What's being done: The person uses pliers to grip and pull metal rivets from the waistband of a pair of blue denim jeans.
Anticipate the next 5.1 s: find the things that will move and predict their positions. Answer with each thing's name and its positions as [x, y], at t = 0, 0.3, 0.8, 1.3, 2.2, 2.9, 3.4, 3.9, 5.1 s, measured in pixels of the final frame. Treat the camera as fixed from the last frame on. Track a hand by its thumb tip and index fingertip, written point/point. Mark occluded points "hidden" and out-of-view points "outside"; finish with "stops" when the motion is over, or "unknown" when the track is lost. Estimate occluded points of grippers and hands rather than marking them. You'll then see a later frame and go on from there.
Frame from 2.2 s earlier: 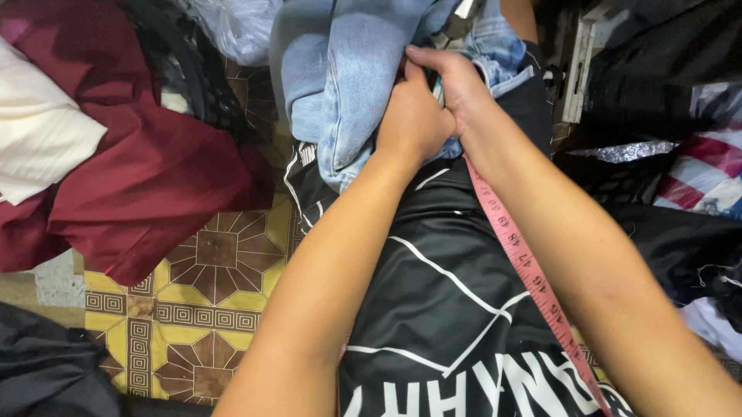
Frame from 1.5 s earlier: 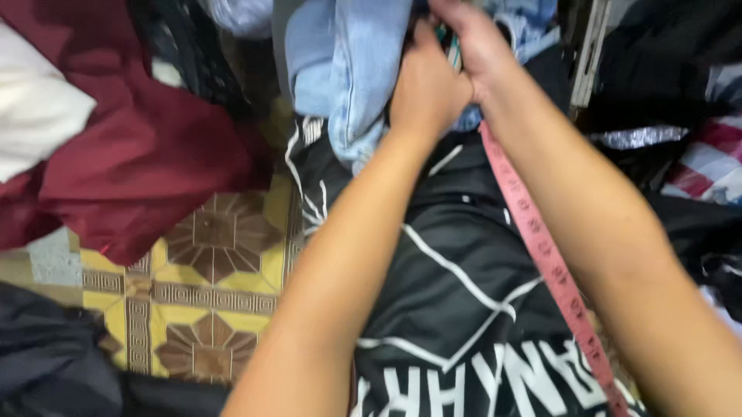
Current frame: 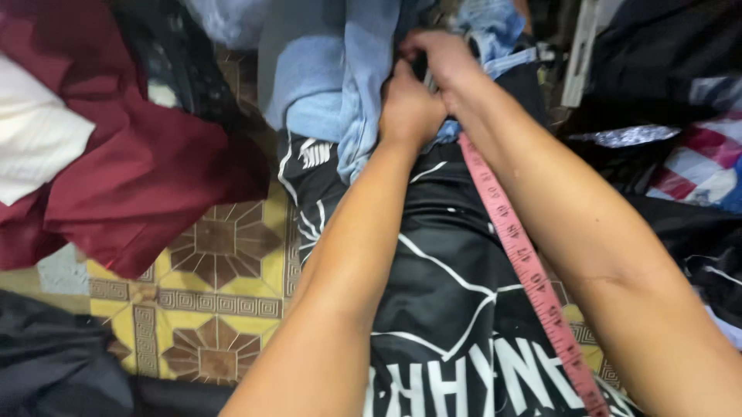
teal-handled cutting pliers: [427, 70] [434, 69] [440, 109] [442, 121] [442, 124] [444, 126] [446, 129] [443, 127] [450, 112]
light blue denim jeans: [357, 70] [357, 70] [363, 80] [367, 93] [368, 91] [367, 95] [369, 99] [369, 99] [363, 96]
left hand: [449, 89]/[410, 62] [442, 107]/[404, 74] [418, 163]/[391, 120] [422, 175]/[384, 100] [417, 180]/[387, 108] [412, 167]/[391, 106] [411, 169]/[395, 111] [406, 162]/[392, 110] [422, 161]/[411, 123]
right hand: [408, 45]/[405, 49] [432, 39]/[408, 55] [517, 69]/[517, 53] [521, 82]/[523, 64] [524, 88]/[532, 69] [525, 80]/[522, 68] [523, 83]/[520, 68] [523, 86]/[521, 70] [525, 70]/[522, 52]

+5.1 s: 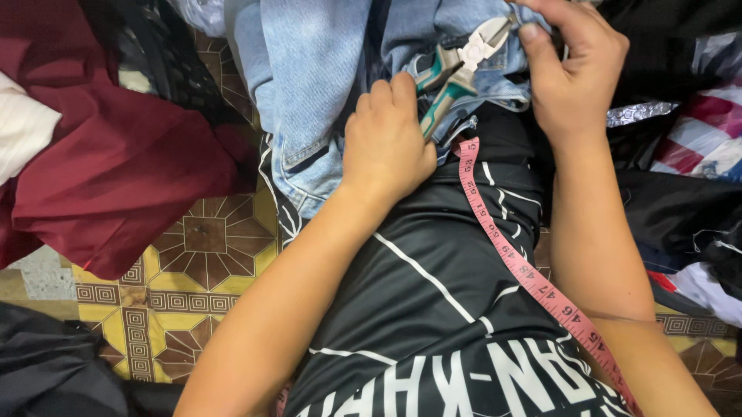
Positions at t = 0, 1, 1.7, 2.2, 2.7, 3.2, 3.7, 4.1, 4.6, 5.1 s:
teal-handled cutting pliers: [445, 81] [431, 72] [428, 38] [456, 29] [447, 31] [417, 28] [419, 29] [432, 37] [429, 65] [407, 50]
light blue denim jeans: [348, 64] [332, 39] [332, 39] [332, 39] [332, 39] [332, 39] [332, 39] [332, 39] [344, 43] [338, 20]
left hand: [417, 138]/[403, 95] [434, 110]/[401, 45] [430, 82]/[403, 38] [430, 66]/[421, 33] [429, 77]/[413, 39] [427, 68]/[391, 16] [437, 55]/[389, 14] [425, 98]/[399, 62] [409, 133]/[383, 57] [355, 95]/[348, 23]
right hand: [528, 24]/[524, 3] [406, 37]/[406, 38] outside/[394, 6] outside outside/[429, 21] outside/[404, 13] [391, 9]/[382, 12] [449, 55]/[455, 48] outside [525, 3]/[515, 1]

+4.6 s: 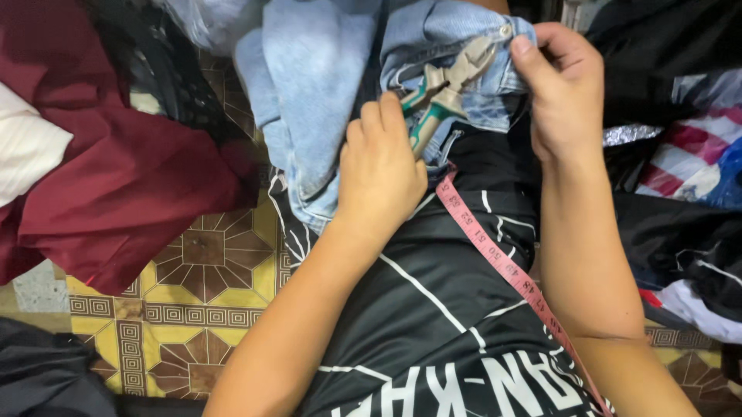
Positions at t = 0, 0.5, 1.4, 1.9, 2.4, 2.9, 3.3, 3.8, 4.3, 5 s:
teal-handled cutting pliers: [431, 104] [413, 95] [420, 97] [442, 80] [437, 79] [433, 97] [429, 92] [419, 82] [426, 96] [393, 121]
light blue denim jeans: [354, 83] [351, 68] [348, 70] [344, 83] [338, 85] [330, 81] [330, 81] [330, 81] [330, 81] [352, 66]
left hand: [412, 163]/[389, 97] [364, 132]/[359, 72] [391, 111]/[375, 66] [421, 131]/[414, 89] [427, 121]/[414, 83] [428, 142]/[410, 101] [416, 102]/[404, 78] [421, 95]/[395, 51] [415, 141]/[399, 112] [390, 167]/[376, 98]
right hand: [514, 40]/[518, 44] [519, 59]/[510, 56] [503, 69]/[502, 63] [504, 31]/[501, 38] [496, 12]/outside [403, 84]/[401, 84] [414, 53]/[404, 66] [396, 54]/[392, 53] [469, 90]/[520, 13] [493, 70]/[488, 55]

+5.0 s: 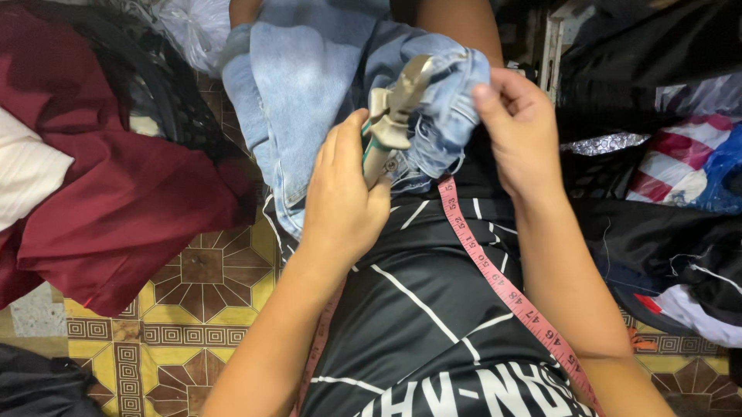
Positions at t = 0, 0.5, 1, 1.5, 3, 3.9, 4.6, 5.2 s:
teal-handled cutting pliers: [383, 137] [376, 143] [397, 152] [392, 151] [405, 175] [373, 187] [359, 218] [396, 260]
light blue denim jeans: [342, 87] [349, 86] [350, 86] [367, 82] [369, 103] [358, 110] [353, 113] [343, 124]
left hand: [381, 181]/[366, 116] [360, 198]/[361, 119] [363, 208]/[382, 124] [376, 165]/[387, 114] [367, 167]/[396, 132] [371, 223]/[375, 168] [368, 255]/[362, 193] [381, 313]/[398, 292]
right hand: [475, 87]/[470, 73] [506, 106]/[492, 94] [488, 118]/[484, 93] [517, 153]/[516, 138] [518, 175]/[510, 166] [498, 146]/[479, 137] [493, 161]/[489, 144] [466, 187]/[460, 171]

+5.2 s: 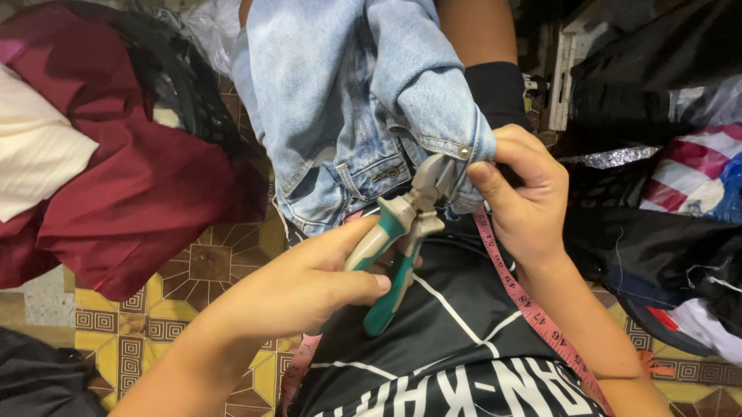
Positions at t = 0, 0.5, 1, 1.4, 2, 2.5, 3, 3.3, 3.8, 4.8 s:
teal-handled cutting pliers: [400, 234] [396, 236] [387, 227] [384, 217] [384, 212] [393, 206] [372, 228] [372, 245] [366, 245] [358, 245]
light blue denim jeans: [354, 102] [349, 106] [349, 104] [349, 105] [348, 109] [352, 104] [358, 102] [358, 104] [346, 111] [346, 120]
left hand: [382, 285]/[400, 266] [377, 287]/[383, 272] [368, 279]/[375, 260] [361, 269]/[380, 241] [347, 259]/[364, 248] [372, 254]/[378, 239] [375, 280]/[389, 228] [388, 279]/[396, 234] [360, 297]/[372, 284] [337, 289]/[349, 300]
right hand: [472, 166]/[467, 153] [467, 168]/[466, 159] [469, 165]/[464, 156] [471, 163]/[467, 158] [471, 165]/[469, 164] [478, 161]/[467, 153] [489, 150]/[485, 140] [488, 136]/[485, 130] [438, 166]/[443, 163] [424, 181]/[428, 173]

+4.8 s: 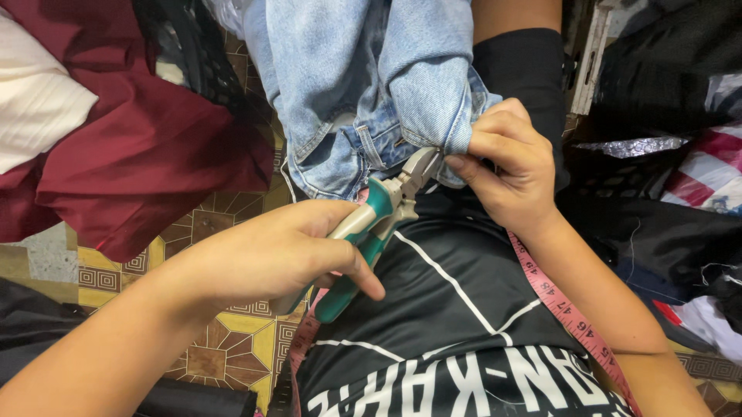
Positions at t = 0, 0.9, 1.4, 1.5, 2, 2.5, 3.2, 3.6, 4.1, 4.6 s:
teal-handled cutting pliers: [376, 220] [376, 215] [377, 210] [381, 209] [425, 182] [460, 132] [451, 151] [446, 160] [432, 152] [410, 122]
light blue denim jeans: [369, 83] [369, 82] [368, 82] [369, 83] [373, 82] [382, 70] [384, 74] [385, 73] [380, 63] [383, 59]
left hand: [352, 265]/[364, 278] [354, 252]/[355, 263] [365, 241]/[367, 242] [371, 244]/[368, 235] [427, 214]/[437, 200] [473, 151]/[473, 143] [474, 175]/[468, 166] [463, 178]/[450, 190] [441, 184]/[420, 187] [387, 161]/[366, 173]
right hand: [448, 156]/[453, 147] [450, 155]/[455, 147] [451, 152]/[458, 145] [454, 152]/[461, 144] [485, 107]/[482, 99] [508, 52]/[511, 51] [522, 52]/[523, 62] [520, 67]/[518, 70] [497, 79]/[501, 80] [501, 79]/[502, 79]

